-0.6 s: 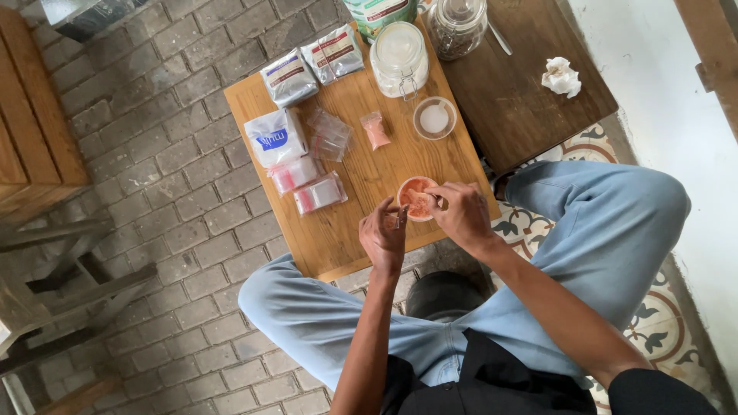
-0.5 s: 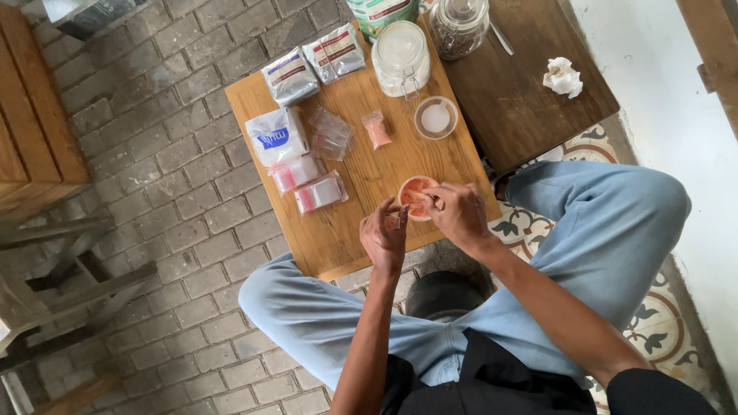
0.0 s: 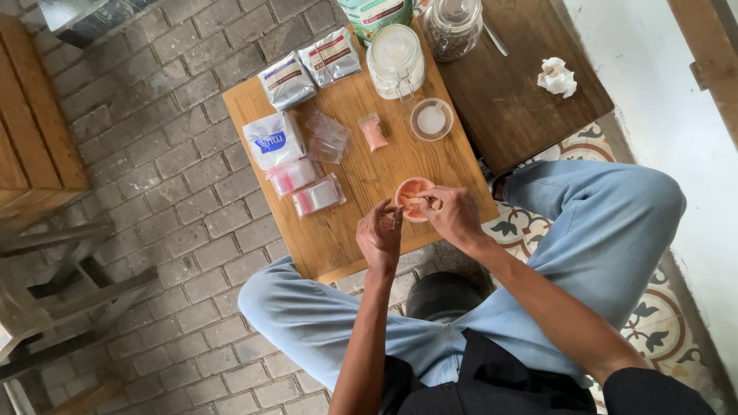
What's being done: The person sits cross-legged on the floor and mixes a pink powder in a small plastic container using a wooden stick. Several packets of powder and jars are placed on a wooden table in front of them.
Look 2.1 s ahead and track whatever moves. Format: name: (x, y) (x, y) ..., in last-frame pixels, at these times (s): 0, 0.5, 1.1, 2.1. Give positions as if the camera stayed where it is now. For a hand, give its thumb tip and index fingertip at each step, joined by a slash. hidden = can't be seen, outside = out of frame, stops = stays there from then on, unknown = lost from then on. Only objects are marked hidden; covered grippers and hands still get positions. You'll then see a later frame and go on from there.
left hand: (401, 207)/(391, 200) (402, 208)/(391, 200) (415, 207)/(390, 185) (405, 204)/(378, 188)
right hand: (422, 201)/(415, 199) (435, 193)/(428, 191) (439, 191)/(434, 186) (434, 197)/(431, 195)

